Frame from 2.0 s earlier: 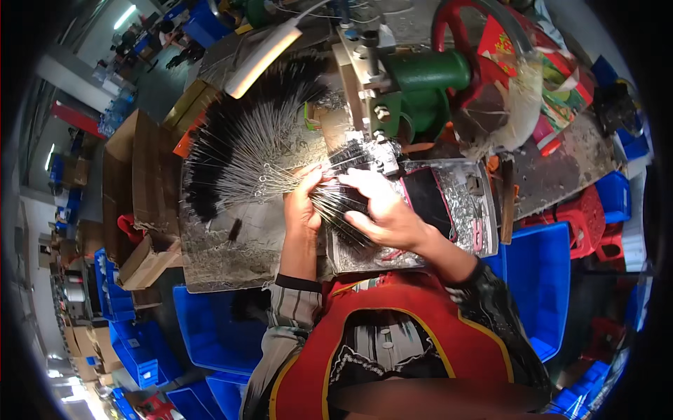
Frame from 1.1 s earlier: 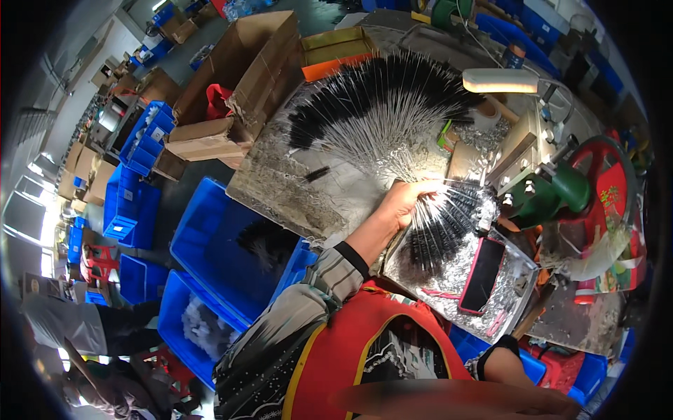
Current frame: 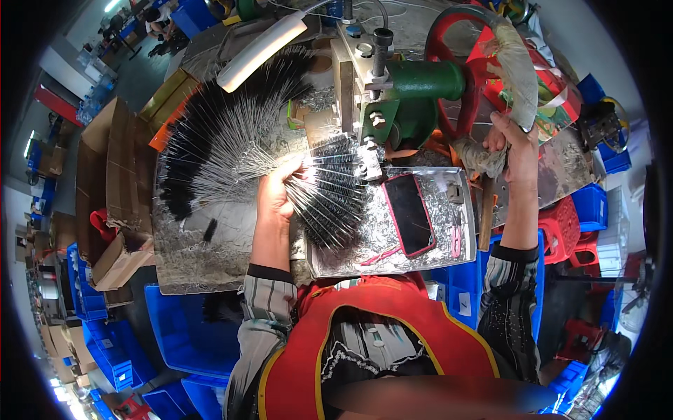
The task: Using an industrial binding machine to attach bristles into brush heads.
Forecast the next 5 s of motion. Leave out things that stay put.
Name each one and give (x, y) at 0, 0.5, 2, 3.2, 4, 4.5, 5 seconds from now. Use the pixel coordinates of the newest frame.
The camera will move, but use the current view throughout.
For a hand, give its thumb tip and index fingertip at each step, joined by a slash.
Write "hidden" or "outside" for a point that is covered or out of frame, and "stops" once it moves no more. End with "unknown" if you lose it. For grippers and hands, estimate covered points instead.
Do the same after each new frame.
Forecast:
left hand: (297, 161)/(302, 155) (299, 156)/(303, 153) (297, 155)/(302, 147) (298, 153)/(298, 142) (292, 153)/(289, 145) (301, 149)/(307, 146) (299, 153)/(298, 146)

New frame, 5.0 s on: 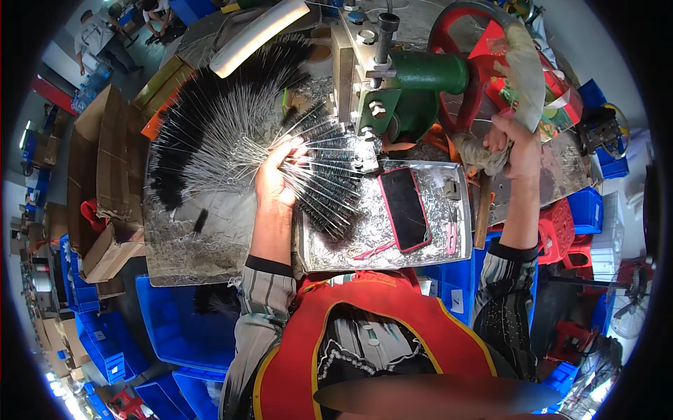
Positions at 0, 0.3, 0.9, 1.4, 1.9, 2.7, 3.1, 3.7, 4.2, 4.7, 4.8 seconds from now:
fanned bunch of black wire-stem brushes: (313, 169) (312, 169) (314, 166) (317, 168) (314, 169) (310, 168) (312, 169) (317, 175) (292, 183) (309, 170) (308, 170)
left hand: (292, 143)/(291, 136) (290, 142)/(289, 135) (290, 142)/(289, 134) (297, 141)/(300, 135) (291, 139)/(288, 132) (277, 137)/(279, 133) (276, 137)/(275, 133) (301, 152)/(299, 146) (264, 152)/(266, 153) (282, 141)/(284, 137) (288, 140)/(288, 135)
right hand: (499, 117)/(501, 132) (489, 124)/(489, 131) (496, 123)/(495, 131) (480, 133)/(479, 135) (483, 131)/(482, 138) (491, 126)/(491, 137) (499, 117)/(499, 126) (474, 132)/(473, 138) (476, 133)/(475, 141) (502, 115)/(506, 132) (498, 121)/(499, 134)

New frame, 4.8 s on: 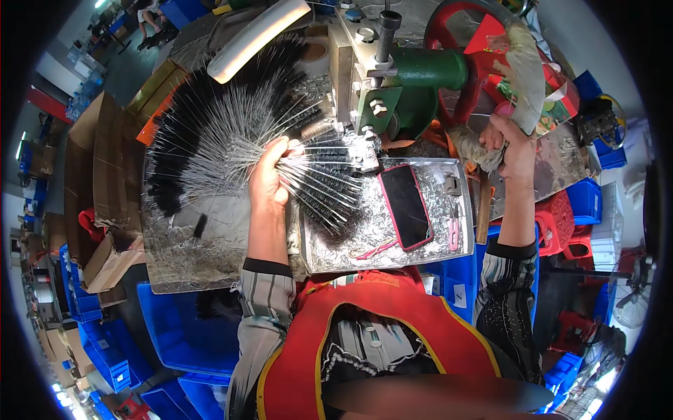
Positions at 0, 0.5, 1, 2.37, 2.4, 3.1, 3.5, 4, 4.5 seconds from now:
left hand: (285, 141)/(285, 137) (287, 134)/(289, 130) (286, 139)/(285, 132) (280, 133)/(277, 127) (281, 133)/(277, 127) (289, 139)/(287, 133) (289, 158)/(289, 150) (283, 154)/(282, 143) (287, 147)/(286, 136)
right hand: (497, 116)/(498, 129) (501, 109)/(509, 129) (487, 124)/(485, 130) (475, 128)/(473, 131) (480, 127)/(478, 131) (476, 129)/(475, 133) (472, 129)/(470, 137) (493, 117)/(495, 130) (497, 114)/(501, 134)

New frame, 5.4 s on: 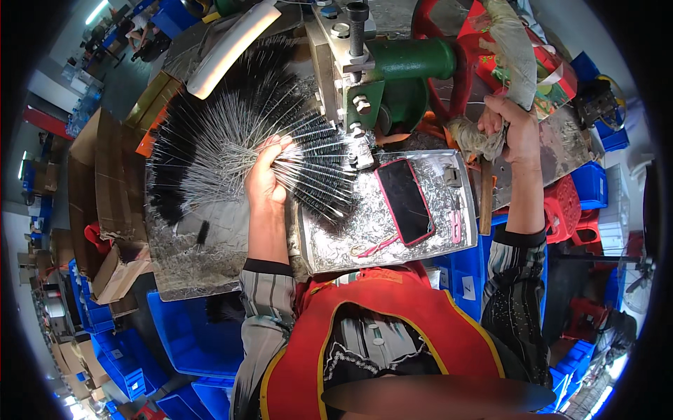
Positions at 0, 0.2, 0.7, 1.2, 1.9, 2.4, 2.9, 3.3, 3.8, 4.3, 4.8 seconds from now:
left hand: (279, 147)/(276, 138) (276, 148)/(273, 139) (290, 157)/(291, 148) (280, 160)/(279, 146) (281, 154)/(281, 146) (281, 151)/(278, 145) (281, 153)/(279, 144) (283, 159)/(282, 141) (276, 159)/(274, 144) stops
right hand: (492, 96)/(499, 115) (487, 100)/(494, 117) (466, 118)/(465, 127) (485, 103)/(489, 121) (474, 114)/(474, 130) (488, 104)/(492, 123) (467, 118)/(466, 123) (473, 115)/(473, 129) (486, 107)/(488, 119) (483, 105)/(487, 122) (483, 109)/(482, 117)

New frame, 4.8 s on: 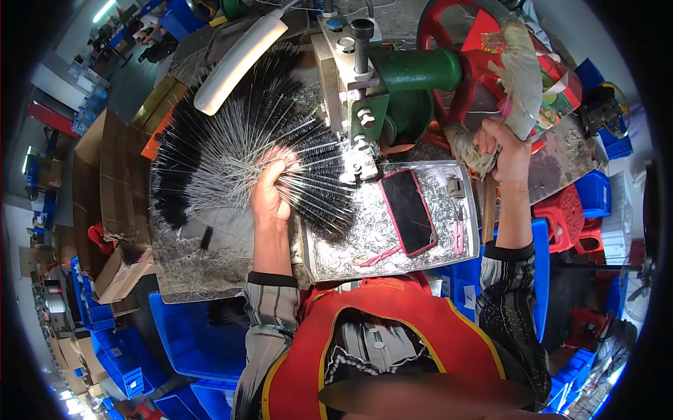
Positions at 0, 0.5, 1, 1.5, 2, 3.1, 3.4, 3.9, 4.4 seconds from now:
right hand: (489, 122)/(488, 130) (497, 111)/(501, 128) (485, 124)/(483, 128) (490, 121)/(489, 128) (500, 107)/(510, 131) (492, 115)/(497, 133) (490, 120)/(495, 139) (496, 114)/(497, 127) (478, 129)/(477, 140)

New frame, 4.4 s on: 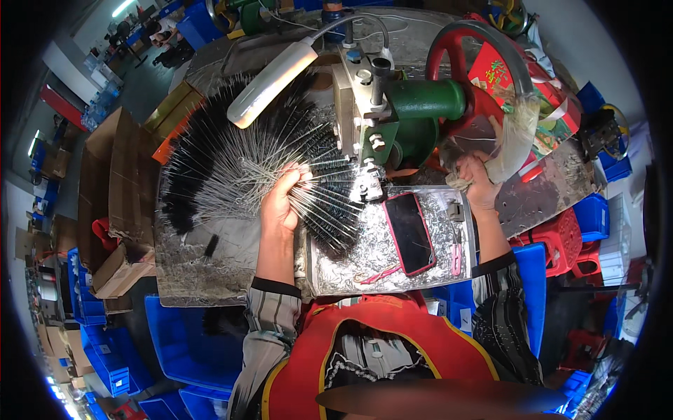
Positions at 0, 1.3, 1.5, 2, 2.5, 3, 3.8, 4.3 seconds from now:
left hand: (295, 172)/(296, 164) (294, 169)/(293, 163) (293, 169)/(292, 164) (290, 166)/(289, 161) (291, 165)/(290, 160) (291, 165)/(290, 160) (305, 180)/(307, 175) (293, 174)/(296, 168)
right hand: (477, 154)/(475, 165) (494, 140)/(494, 151) (486, 146)/(485, 156) (490, 145)/(492, 162) (492, 140)/(497, 158) (494, 140)/(495, 149) (470, 156)/(469, 168) (492, 142)/(489, 152)

